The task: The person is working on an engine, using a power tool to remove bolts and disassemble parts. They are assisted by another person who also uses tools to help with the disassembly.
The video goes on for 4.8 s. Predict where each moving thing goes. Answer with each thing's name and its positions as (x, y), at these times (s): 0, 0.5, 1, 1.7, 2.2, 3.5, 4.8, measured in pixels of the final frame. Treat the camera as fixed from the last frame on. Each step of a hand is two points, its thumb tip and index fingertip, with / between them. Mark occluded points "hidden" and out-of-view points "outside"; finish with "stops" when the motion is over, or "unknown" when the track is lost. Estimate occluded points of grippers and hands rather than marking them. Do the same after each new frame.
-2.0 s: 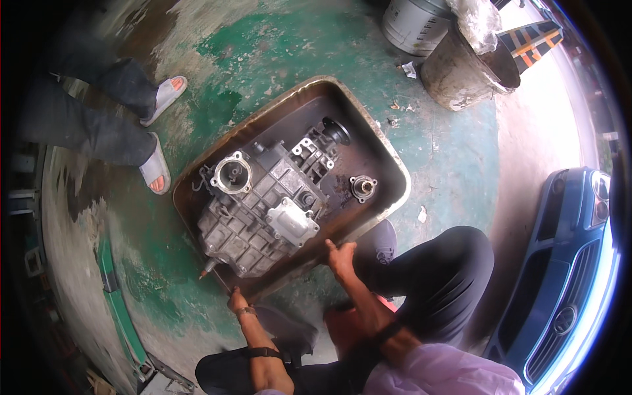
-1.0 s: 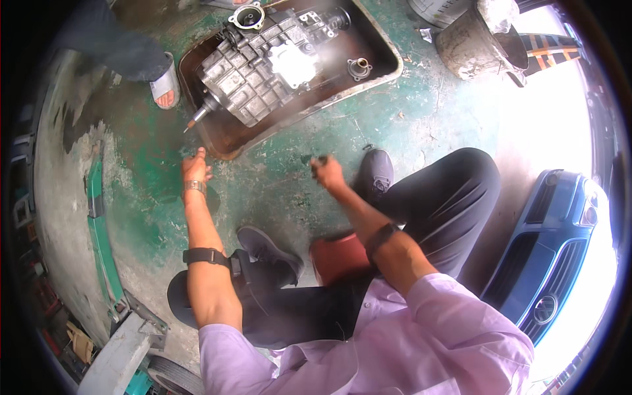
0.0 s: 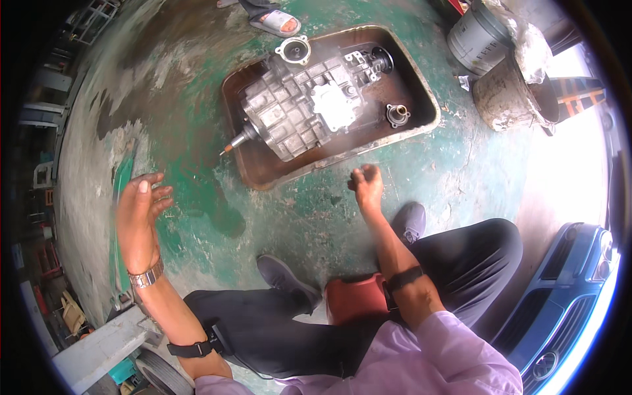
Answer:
left hand: (142, 182)/(154, 177) (126, 201)/(139, 192) (125, 199)/(139, 189) (129, 193)/(141, 182) (127, 191)/(140, 182) (109, 208)/(124, 204) (119, 202)/(131, 195)
right hand: (357, 172)/(365, 168) (363, 118)/(367, 113) (351, 121)/(358, 120) (352, 126)/(360, 124) (351, 119)/(361, 122) (359, 111)/(372, 110) (355, 120)/(351, 117)

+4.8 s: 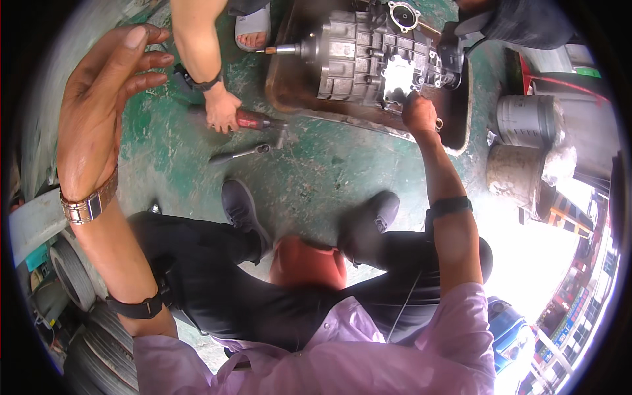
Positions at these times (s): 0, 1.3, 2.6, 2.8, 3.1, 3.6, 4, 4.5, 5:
right hand: (405, 104)/(401, 98) (385, 99)/(398, 102) (388, 101)/(398, 103) (387, 101)/(397, 103) (386, 98)/(396, 104) (389, 103)/(393, 107) stops

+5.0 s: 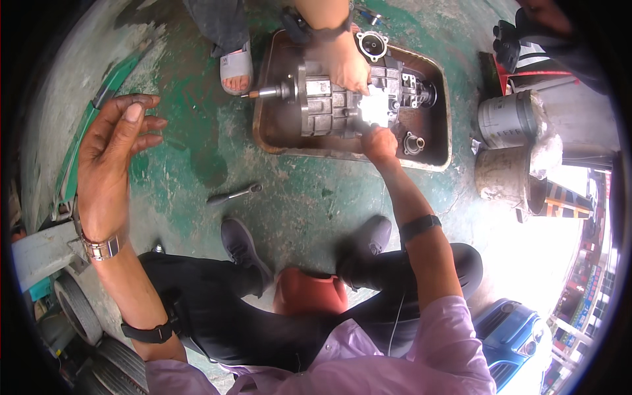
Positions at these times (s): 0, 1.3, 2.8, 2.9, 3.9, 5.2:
small round flanged metal housing: (413, 144) hidden (432, 95) (432, 92) (346, 17) (352, 42)
left hand: (135, 102)/(150, 103) (152, 108)/(164, 101) (490, 159)/(470, 104) (489, 150)/(472, 101) (363, 34)/(354, 2) (368, 45)/(363, 24)
right hand: (369, 129)/(371, 135) (395, 74)/(400, 74) (494, 132)/(466, 129) (497, 130)/(467, 125) (438, 52)/(437, 57) (396, 58)/(397, 62)

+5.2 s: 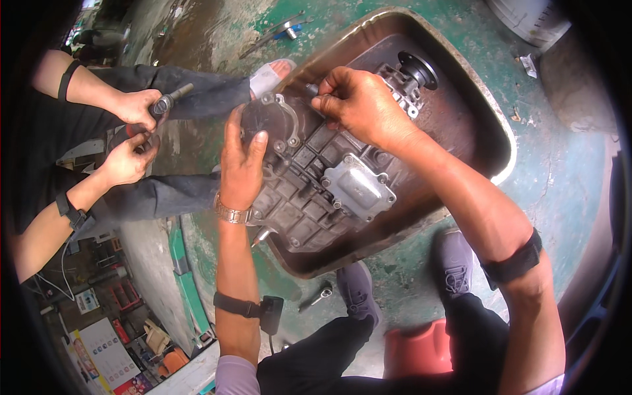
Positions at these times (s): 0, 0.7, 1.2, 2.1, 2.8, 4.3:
small round flanged metal housing: (269, 123) (278, 118) (284, 111) (280, 110) (291, 95) (276, 112)
small dark bolt: (313, 91) (305, 128) (299, 141) hidden hidden hidden
left hand: (269, 133)/(243, 106) (275, 121)/(264, 115) (283, 113)/(274, 113) (272, 114)/(268, 104) (260, 99)/(270, 94) (247, 117)/(260, 110)
right hand: (315, 101)/(326, 98) (310, 135)/(307, 125) (306, 143)/(306, 131) (305, 122)/(318, 111) (314, 110)/(310, 108) (280, 53)/(286, 50)

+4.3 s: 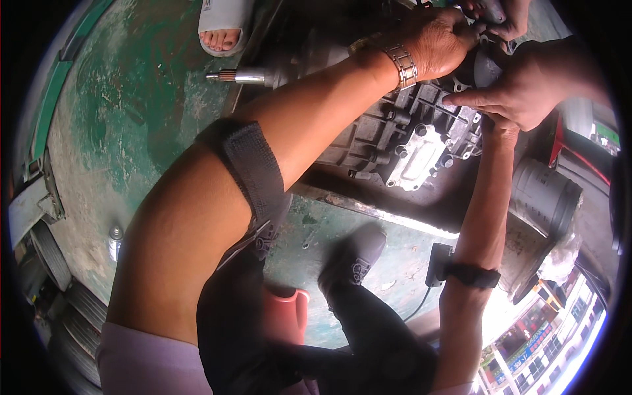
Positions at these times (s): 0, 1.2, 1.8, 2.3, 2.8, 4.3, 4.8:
small round flanged metal housing: (484, 65) hidden (453, 41) (470, 59) (473, 61) (488, 78) (453, 47)
left hand: (474, 30)/(466, 35) (469, 45)/(464, 40) (443, 14)/(440, 45) (468, 41)/(457, 67) (458, 44)/(468, 65) (497, 64)/(494, 68) (460, 19)/(461, 34)
right hand: (513, 57)/(506, 52) (505, 67)/(494, 53) (488, 45)/(472, 37) (490, 86)/(485, 78) (484, 93)/(483, 78) (475, 98)/(472, 89) (477, 98)/(474, 87)

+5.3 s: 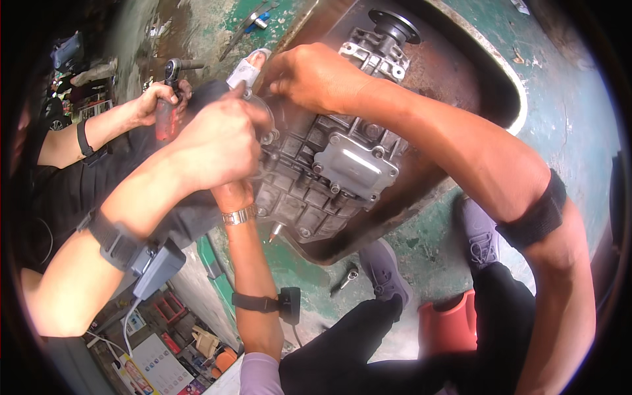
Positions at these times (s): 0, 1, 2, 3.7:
small round flanged metal housing: (257, 109) (262, 125) (264, 126) (246, 129)
left hand: (263, 134)/(258, 140) (222, 143)/(222, 133) (229, 140)/(222, 128) (250, 144)/(247, 122)
right hand: (275, 89)/(271, 79) (258, 99)/(272, 92) (257, 114)/(262, 100) (263, 111)/(272, 108)

